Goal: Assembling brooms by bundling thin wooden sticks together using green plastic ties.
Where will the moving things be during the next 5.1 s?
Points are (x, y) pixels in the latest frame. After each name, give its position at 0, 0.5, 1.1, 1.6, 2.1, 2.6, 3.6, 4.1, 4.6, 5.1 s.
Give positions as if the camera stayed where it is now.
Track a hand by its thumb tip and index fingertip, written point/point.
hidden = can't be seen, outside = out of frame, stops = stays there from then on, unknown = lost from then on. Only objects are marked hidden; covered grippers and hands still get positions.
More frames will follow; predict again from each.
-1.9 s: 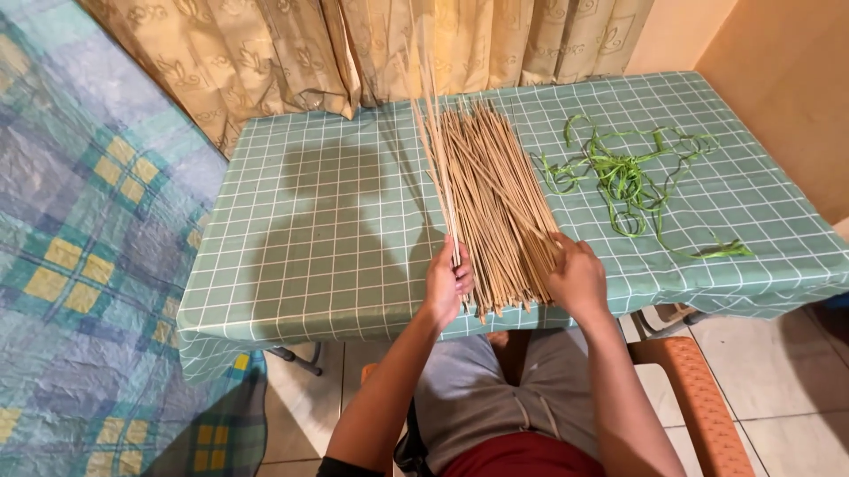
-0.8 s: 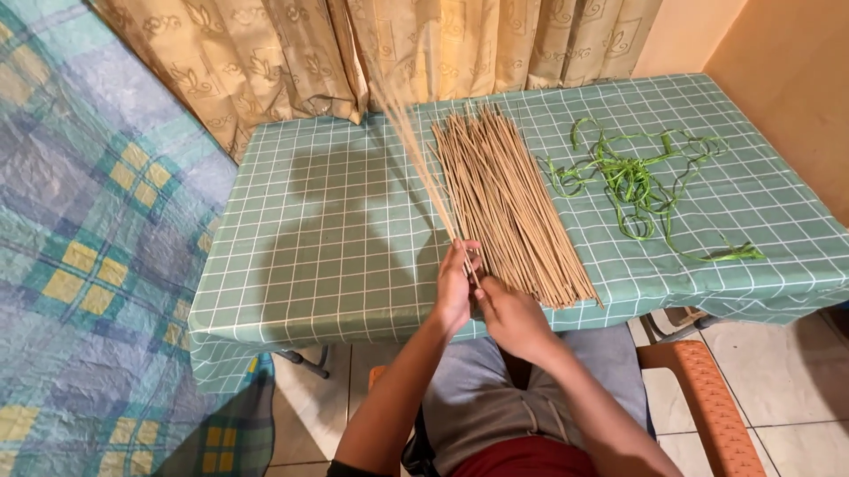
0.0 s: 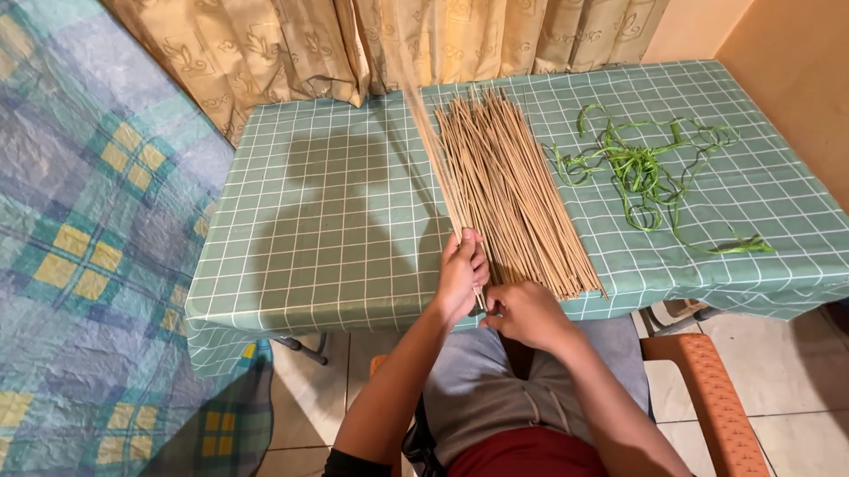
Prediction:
bundle of thin wooden sticks: (439, 170) (461, 173) (457, 169) (457, 171) (479, 158) (446, 170) (461, 168) stops
left hand: (464, 230)/(478, 240) (461, 230)/(488, 248) (459, 229)/(484, 248) (461, 228)/(486, 244) (491, 231)/(501, 252) (468, 230)/(484, 249) (460, 226)/(476, 259) stops
right hand: (484, 324)/(493, 312) (520, 259)/(536, 263) (547, 267)/(550, 246) (551, 259)/(541, 240) (493, 282)/(500, 264) (501, 323)/(503, 288) (478, 320)/(486, 305) (543, 277)/(545, 254) (543, 278)/(557, 232) (552, 270)/(566, 230)

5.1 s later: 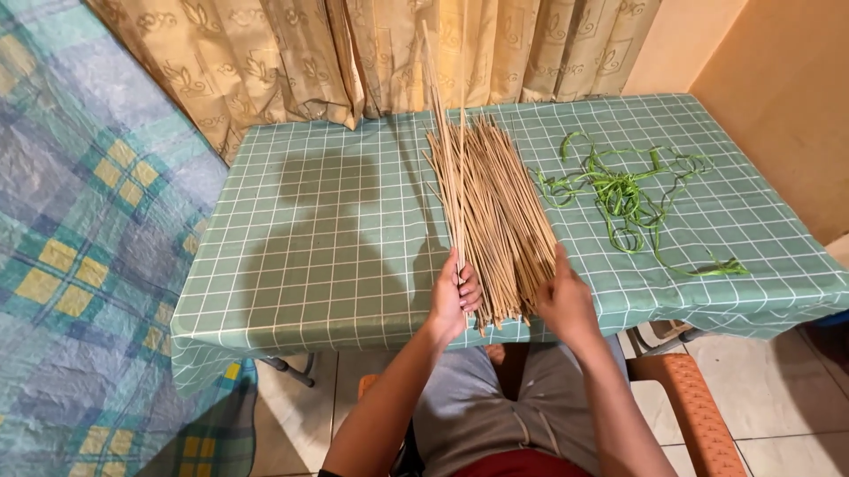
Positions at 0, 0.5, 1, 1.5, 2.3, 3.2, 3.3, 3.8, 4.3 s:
bundle of thin wooden sticks: (451, 189) (447, 190) (451, 194) (432, 191) (448, 196) (464, 191) (458, 193) (434, 195) (443, 194)
left hand: (451, 251)/(464, 280) (448, 249)/(460, 281) (473, 256)/(474, 268) (461, 249)/(473, 256) (476, 255)/(478, 263) (475, 251)/(487, 269) (470, 247)/(484, 270) (427, 246)/(463, 276) (439, 246)/(467, 276)
right hand: (541, 290)/(554, 251) (565, 277)/(560, 256) (481, 301)/(478, 282) (519, 282)/(516, 282) (528, 297)/(531, 303) (482, 303)/(478, 304) (475, 313)/(473, 316) (476, 329)/(491, 322) (477, 318)/(484, 314)

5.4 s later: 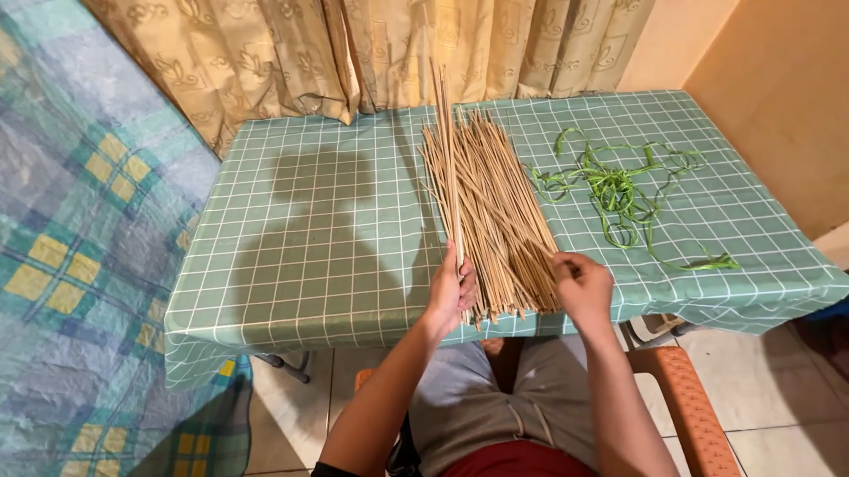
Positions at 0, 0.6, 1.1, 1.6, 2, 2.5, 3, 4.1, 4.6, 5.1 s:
few thin wooden sticks: (497, 212) (531, 199) (537, 190) (498, 206) hidden hidden hidden hidden hidden hidden
few thin wooden sticks: hidden hidden hidden hidden hidden hidden hidden (505, 213) (502, 214) (537, 195)
left hand: (445, 243)/(463, 275) (442, 242)/(460, 273) (443, 241)/(460, 273) (445, 238)/(468, 270) (462, 243)/(473, 271) (443, 245)/(470, 274) stops
right hand: (555, 267)/(547, 261) (567, 261)/(564, 258) (557, 270)/(555, 264) (512, 290)/(506, 276) (461, 317)/(464, 309) (470, 331)/(482, 324) (520, 286)/(530, 278) (544, 283)/(543, 265) (534, 290)/(530, 265) (544, 276)/(542, 274)

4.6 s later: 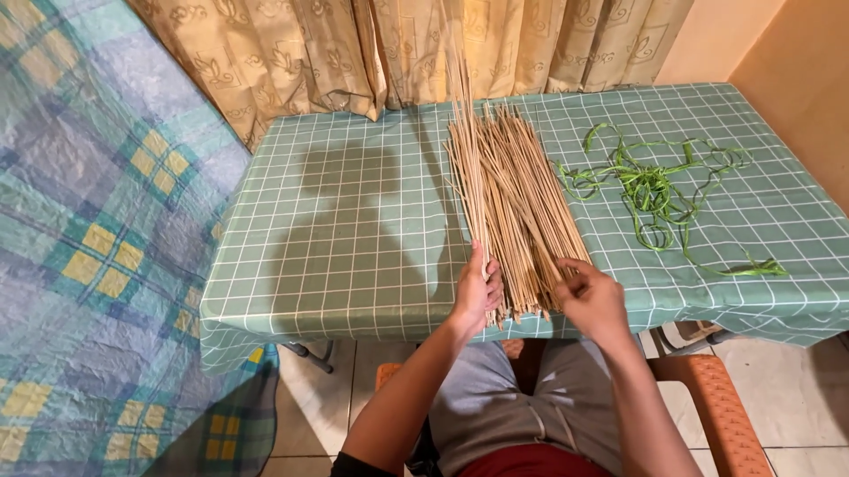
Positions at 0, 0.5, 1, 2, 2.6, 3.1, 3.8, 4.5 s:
few thin wooden sticks: (527, 212) (563, 193) hidden hidden hidden hidden hidden hidden
left hand: (470, 243)/(489, 274) (471, 245)/(491, 275) (513, 247)/(517, 262) (479, 243)/(495, 262) (493, 250)/(500, 267) (497, 251)/(500, 267) (500, 253)/(501, 268) (490, 245)/(502, 262)
right hand: (558, 290)/(555, 265) (569, 276)/(566, 275) (510, 297)/(513, 288) (565, 292)/(568, 273) (563, 282)/(568, 281) (565, 281)/(571, 282) (562, 288)/(571, 289) (591, 267)/(589, 261)

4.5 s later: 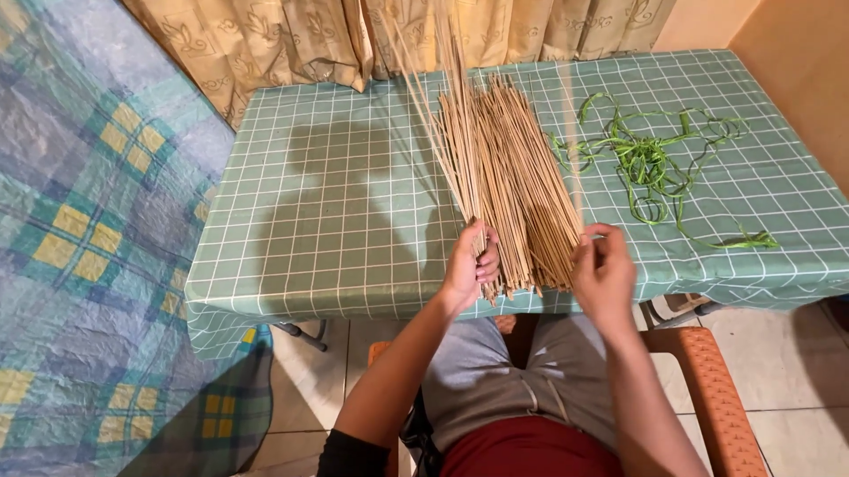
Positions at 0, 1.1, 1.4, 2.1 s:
bundle of thin wooden sticks: (463, 159) (444, 168) (461, 169) (452, 164)
thin wooden stick: (573, 152) (453, 194) hidden hidden
left hand: (481, 221)/(493, 239) (435, 212)/(478, 225) (459, 214)/(484, 231) (465, 215)/(485, 233)
right hand: (583, 241)/(581, 235) (501, 321)/(515, 308) (490, 316)/(500, 303) (510, 275)/(496, 274)

